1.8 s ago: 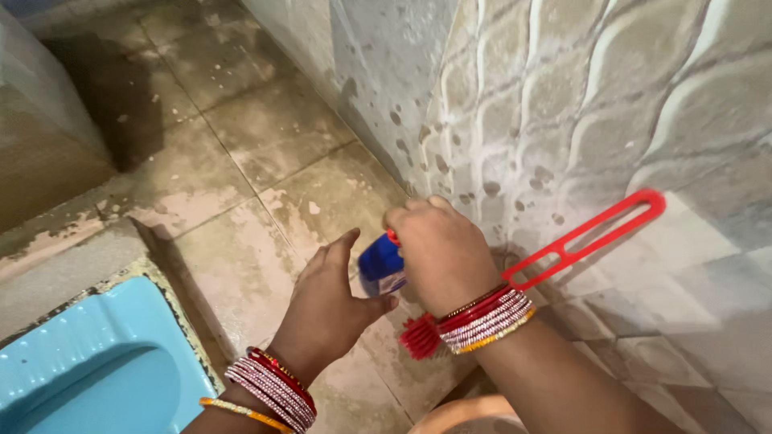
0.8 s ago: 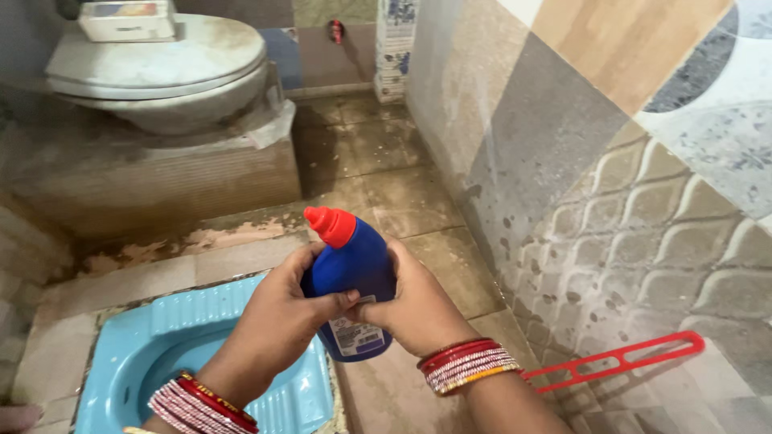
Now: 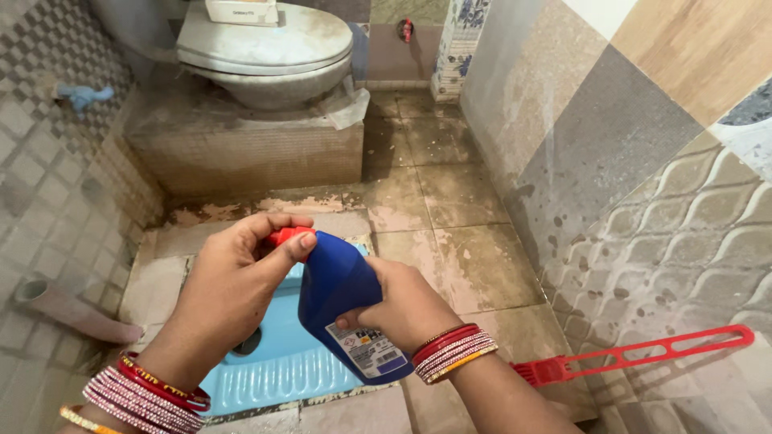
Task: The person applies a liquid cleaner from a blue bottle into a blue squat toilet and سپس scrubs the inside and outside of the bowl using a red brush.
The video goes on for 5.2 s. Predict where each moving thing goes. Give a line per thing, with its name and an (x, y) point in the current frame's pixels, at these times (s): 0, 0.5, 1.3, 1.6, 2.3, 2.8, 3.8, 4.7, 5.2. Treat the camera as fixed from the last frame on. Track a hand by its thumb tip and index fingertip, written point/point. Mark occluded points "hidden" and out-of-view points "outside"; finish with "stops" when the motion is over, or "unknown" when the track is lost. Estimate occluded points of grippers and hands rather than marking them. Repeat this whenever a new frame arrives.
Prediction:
blue toilet cleaner bottle: (347, 310) (320, 309) (285, 305) (254, 301) (202, 331) (232, 337) (365, 322) (437, 322) (293, 314)
red bottle cap: (292, 237) (256, 284) (207, 295) (170, 290) (45, 326) (7, 350) (166, 315) (238, 298) (70, 305)
left hand: (310, 236)/(315, 226) (250, 244)/(263, 295) (214, 266)/(212, 310) (157, 255)/(186, 265) (33, 309)/(51, 318) outside/(14, 342) (158, 298)/(173, 312) (232, 282)/(240, 295) (59, 294)/(79, 303)
right hand: (341, 329)/(341, 287) (324, 334)/(326, 294) (299, 330)/(295, 286) (273, 328)/(264, 284) (231, 342)/(219, 313) (206, 328)/(207, 327) (335, 310)/(337, 309) (400, 305)/(402, 308) (259, 305)/(263, 305)

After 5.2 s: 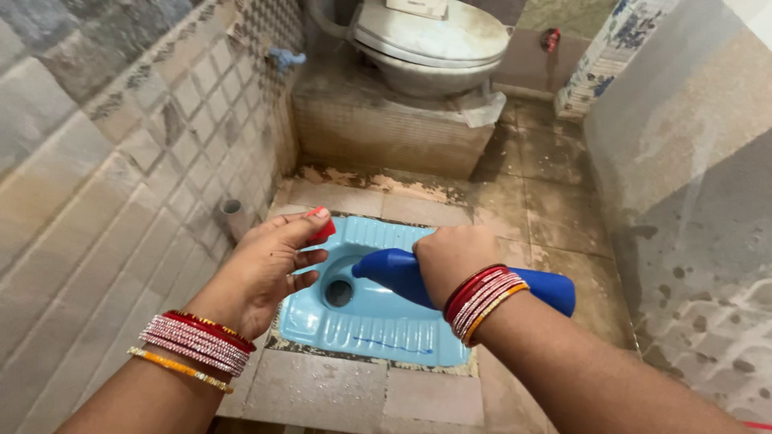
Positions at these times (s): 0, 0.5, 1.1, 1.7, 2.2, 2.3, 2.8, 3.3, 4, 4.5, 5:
blue toilet cleaner bottle: (462, 283) (375, 231) (361, 167) (402, 133) (466, 139) (481, 141) (556, 174) (537, 202) (540, 212) (545, 256) (551, 251)
red bottle cap: (322, 227) (240, 187) (256, 137) (311, 112) (372, 108) (387, 109) (452, 129) (442, 138) (409, 152) (424, 171) (422, 184)
left hand: (323, 216)/(323, 226) (240, 176)/(239, 187) (256, 127)/(258, 142) (313, 105)/(312, 116) (375, 99)/(372, 109) (390, 100)/(386, 111) (459, 121)/(451, 132) (450, 130)/(441, 142) (415, 146)/(409, 156) (433, 182)/(429, 169) (426, 171)/(426, 171)
right hand: (436, 267)/(434, 269) (356, 223)/(356, 221) (344, 167)/(343, 164) (384, 125)/(383, 125) (448, 129)/(445, 130) (462, 130)/(458, 133) (541, 160)/(538, 165) (516, 180)/(514, 187) (525, 192)/(521, 197) (519, 229)/(518, 234) (527, 226)/(524, 227)

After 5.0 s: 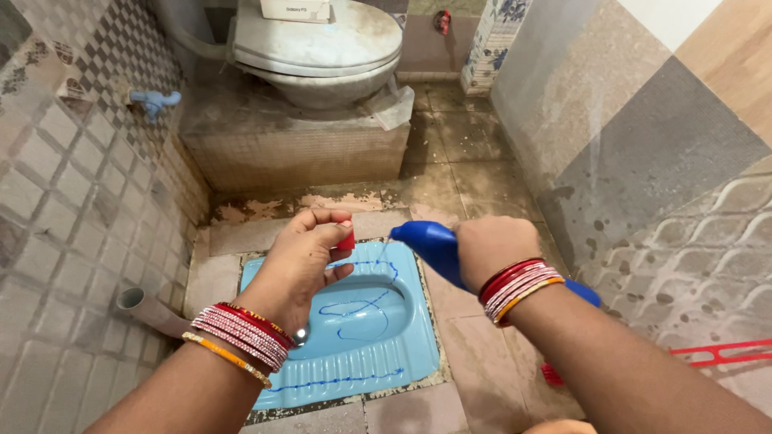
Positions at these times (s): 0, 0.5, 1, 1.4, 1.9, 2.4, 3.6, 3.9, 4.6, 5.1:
blue toilet cleaner bottle: (495, 268) (553, 302) (546, 328) (539, 358) (556, 380) (592, 390) (706, 419) (732, 424) outside (755, 332)
red bottle cap: (344, 239) (398, 249) (455, 260) (513, 290) (556, 328) (607, 332) outside outside outside outside
left hand: (345, 224)/(346, 221) (400, 240)/(402, 232) (463, 249)/(448, 246) (518, 296)/(501, 269) (549, 347)/(542, 305) (618, 337)/(578, 313) outside/(718, 331) outside/(739, 357) outside (770, 317)/(758, 299)
right hand: (466, 247)/(464, 246) (524, 274)/(521, 274) (530, 335)/(525, 299) (531, 374)/(521, 340) (550, 401)/(537, 356) (585, 410)/(570, 359) outside/(673, 380) outside/(699, 383) (762, 414)/(746, 362) (732, 341)/(732, 293)

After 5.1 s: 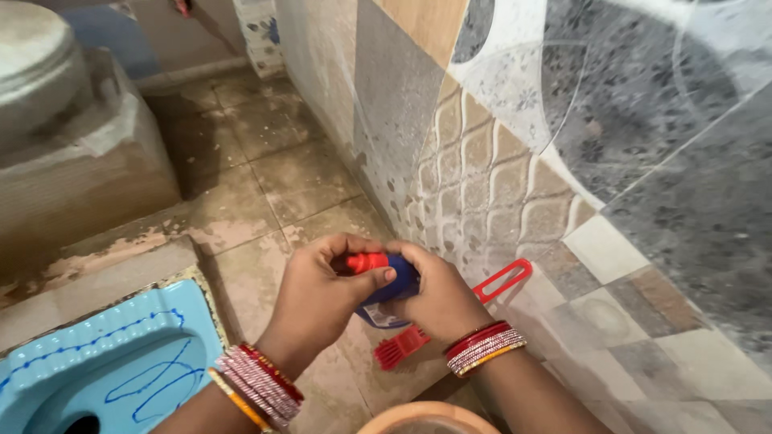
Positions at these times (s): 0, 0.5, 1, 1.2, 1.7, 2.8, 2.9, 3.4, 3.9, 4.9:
blue toilet cleaner bottle: (391, 292) (391, 281) (394, 293) (393, 296) (420, 286) stops
red bottle cap: (368, 263) (394, 256) (404, 273) (401, 277) (404, 282) stops
red toilet brush: (473, 298) (473, 298) (473, 298) (473, 298) (457, 310) (276, 358) (249, 367) (174, 377) (199, 361) (237, 357)
left hand: (389, 273)/(384, 255) (394, 257)/(386, 244) (382, 263)/(378, 257) (389, 265)/(384, 260) (433, 284)/(428, 275) (171, 366)/(183, 363) (134, 378)/(147, 376) (5, 413)/(25, 408) (8, 403)/(26, 396) (28, 420)/(47, 409)
right hand: (381, 307)/(382, 252) (387, 273)/(394, 254) (396, 284)/(403, 269) (405, 289)/(419, 261) (454, 303)/(456, 296) (258, 400)/(257, 379) (207, 389)/(215, 379) (135, 392)/(131, 387) (166, 370)/(166, 368) (211, 377)/(197, 366)

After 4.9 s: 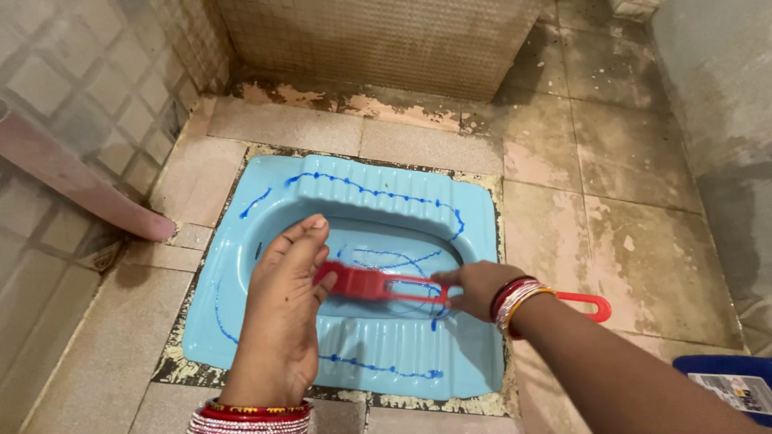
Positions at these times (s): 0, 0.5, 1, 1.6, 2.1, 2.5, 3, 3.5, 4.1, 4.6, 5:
red toilet brush: (461, 294) (459, 297) (484, 266) (492, 293) (527, 278) (541, 273) (542, 247) (527, 237) (521, 228) (458, 283) (524, 262)
left hand: (319, 222)/(323, 220) (321, 208)/(329, 204) (342, 204)/(350, 207) (370, 202)/(373, 203) (390, 176)/(390, 195) (404, 165)/(401, 186) (411, 190)/(409, 208) (402, 180)/(399, 198) (396, 183)/(395, 202) (375, 201)/(376, 213) (370, 203)/(371, 217)
right hand: (446, 302)/(426, 275) (449, 311)/(431, 288) (485, 279)/(464, 257) (481, 306)/(458, 281) (512, 295)/(487, 272) (522, 290)/(499, 273) (531, 275)/(518, 253) (511, 261)/(507, 251) (511, 260)/(504, 242) (450, 289)/(443, 274) (525, 287)/(515, 277)

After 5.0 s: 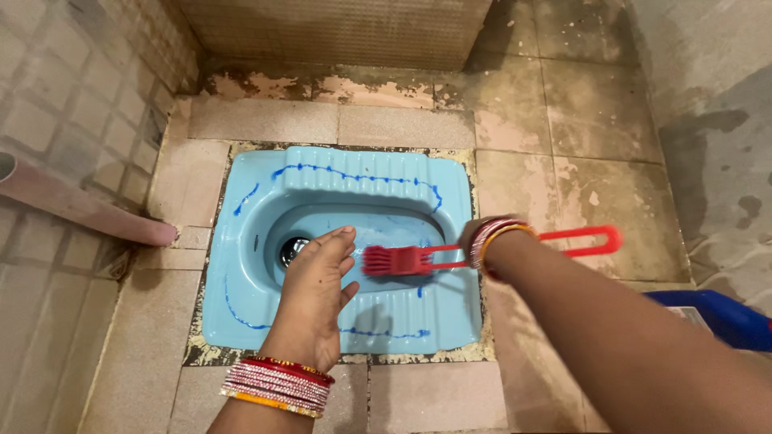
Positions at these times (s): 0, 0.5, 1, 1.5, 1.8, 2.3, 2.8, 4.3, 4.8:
red toilet brush: (489, 252) (412, 287) (421, 287) (416, 284) (413, 247) (422, 259) (456, 278) (468, 251) (466, 216)
left hand: (349, 227)/(351, 232) (338, 227)/(340, 231) (325, 214)/(328, 223) (310, 201)/(315, 211) (306, 203)/(313, 212) (311, 208)/(317, 214) (336, 209)/(339, 220) (349, 221)/(350, 229) (337, 218)/(339, 228)
right hand: (492, 270)/(485, 260) (396, 291)/(385, 282) (408, 295)/(389, 272) (408, 291)/(394, 273) (413, 248)/(389, 228) (408, 259)/(390, 240) (451, 287)/(433, 269) (465, 276)/(459, 260) (466, 241)/(464, 225)

